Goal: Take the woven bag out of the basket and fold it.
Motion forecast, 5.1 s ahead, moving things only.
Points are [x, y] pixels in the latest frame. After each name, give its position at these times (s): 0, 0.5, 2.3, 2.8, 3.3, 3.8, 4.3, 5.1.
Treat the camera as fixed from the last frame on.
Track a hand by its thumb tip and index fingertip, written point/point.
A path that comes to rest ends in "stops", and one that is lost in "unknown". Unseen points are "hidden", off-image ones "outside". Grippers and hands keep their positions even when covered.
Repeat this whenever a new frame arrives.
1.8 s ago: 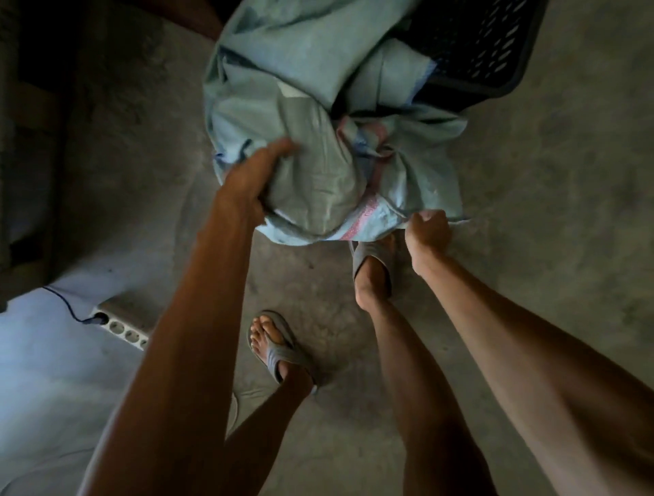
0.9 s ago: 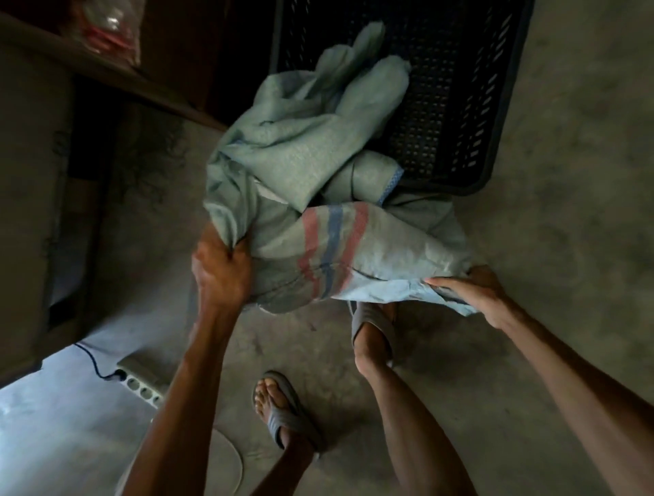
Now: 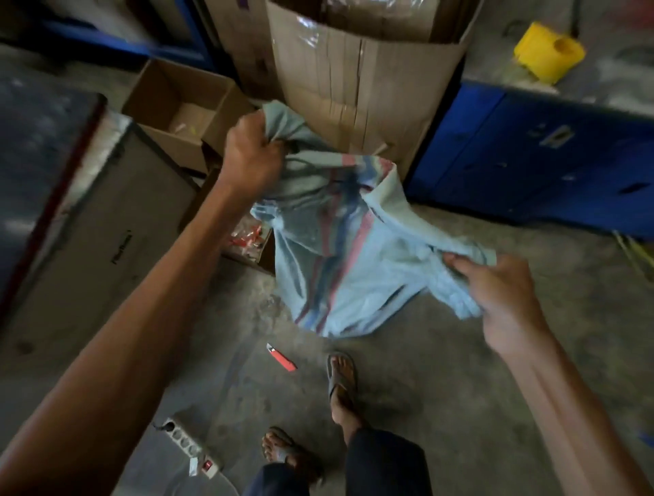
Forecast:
light blue woven bag: [347, 235] [370, 232] hidden hidden outside [411, 115] [372, 155] [315, 33]
left hand: [277, 143]/[289, 140] [306, 159]/[267, 141] unknown
right hand: [443, 254]/[447, 257] [492, 161]/[493, 168] unknown

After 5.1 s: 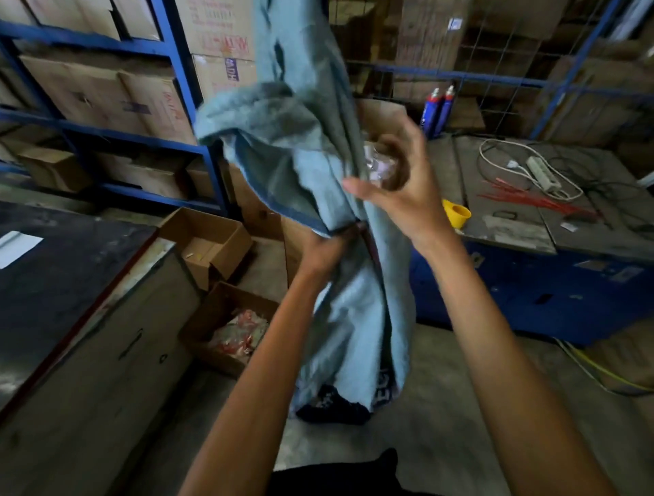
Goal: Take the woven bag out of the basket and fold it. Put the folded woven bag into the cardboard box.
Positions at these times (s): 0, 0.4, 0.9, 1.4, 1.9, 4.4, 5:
light blue woven bag: [327, 205] [329, 170] [328, 212] [359, 199] [305, 224] [241, 338] [255, 312]
left hand: [363, 229]/[352, 209] [348, 134]/[371, 138] [313, 239]/[321, 244] [314, 226]/[259, 151] [272, 189]/[252, 173] [235, 340]/[228, 344] [205, 357]/[195, 358]
right hand: [344, 183]/[390, 124] [328, 265]/[363, 255] [377, 167]/[378, 148] [373, 100]/[367, 87] [310, 179]/[331, 100] [236, 323]/[241, 315] [223, 339]/[224, 323]

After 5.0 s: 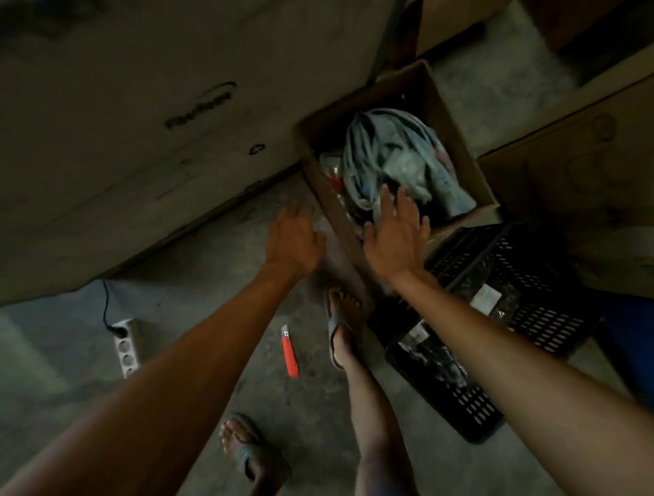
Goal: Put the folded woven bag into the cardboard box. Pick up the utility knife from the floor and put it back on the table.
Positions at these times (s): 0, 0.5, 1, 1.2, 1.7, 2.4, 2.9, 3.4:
red utility knife: [289, 353] [289, 353] [285, 344] [278, 345] [91, 475] hidden hidden outside
left hand: [322, 232]/[304, 208] [212, 379]/[199, 354] [242, 373]/[222, 352] [238, 376]/[219, 353] outside unknown
right hand: [370, 222]/[389, 186] [253, 362]/[273, 335] [287, 356]/[289, 354] [278, 361]/[284, 356] outside/[125, 491] unknown

